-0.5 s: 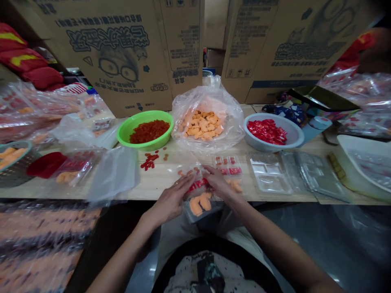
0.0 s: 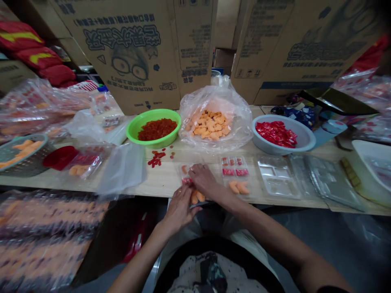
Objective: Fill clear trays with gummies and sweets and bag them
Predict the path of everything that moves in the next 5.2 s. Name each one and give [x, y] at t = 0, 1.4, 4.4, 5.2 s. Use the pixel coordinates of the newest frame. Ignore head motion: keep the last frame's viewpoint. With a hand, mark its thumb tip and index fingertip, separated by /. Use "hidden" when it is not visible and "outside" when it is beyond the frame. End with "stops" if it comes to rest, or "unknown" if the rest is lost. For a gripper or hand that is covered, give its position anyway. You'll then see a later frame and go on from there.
bagged clear tray of sweets: [194, 184] [189, 163] stops
clear tray of gummies and sweets: [236, 177] [233, 181] [261, 197] [245, 199]
left hand: [200, 208]/[196, 189] [216, 203]/[225, 187] [218, 167]/[224, 167] [210, 178]/[231, 171]

